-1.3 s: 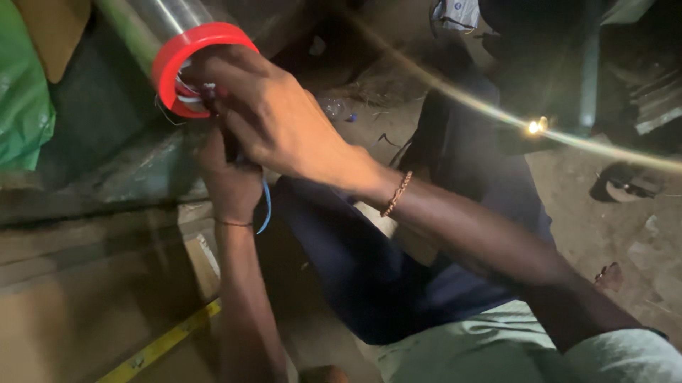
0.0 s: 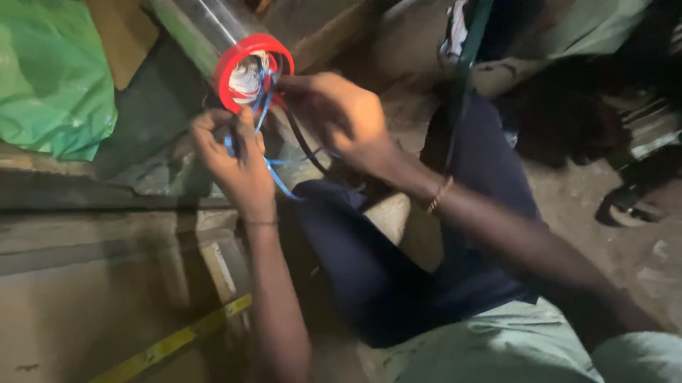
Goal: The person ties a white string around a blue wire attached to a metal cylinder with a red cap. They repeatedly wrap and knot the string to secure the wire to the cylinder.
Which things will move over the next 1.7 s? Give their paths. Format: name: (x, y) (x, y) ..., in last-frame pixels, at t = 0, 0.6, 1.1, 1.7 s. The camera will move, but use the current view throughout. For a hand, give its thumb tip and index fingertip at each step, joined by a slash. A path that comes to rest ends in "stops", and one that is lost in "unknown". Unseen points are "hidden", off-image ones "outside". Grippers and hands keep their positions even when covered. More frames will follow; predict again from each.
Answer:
blue wire bundle: (259, 122) (286, 90) (283, 92) (280, 92)
left hand: (249, 113)/(235, 120) (299, 104)/(281, 111) (293, 90)/(289, 108) (289, 73)/(292, 96)
right hand: (312, 110)/(290, 80) (303, 84)/(301, 88) (332, 115)/(307, 87) (333, 140)/(330, 122)

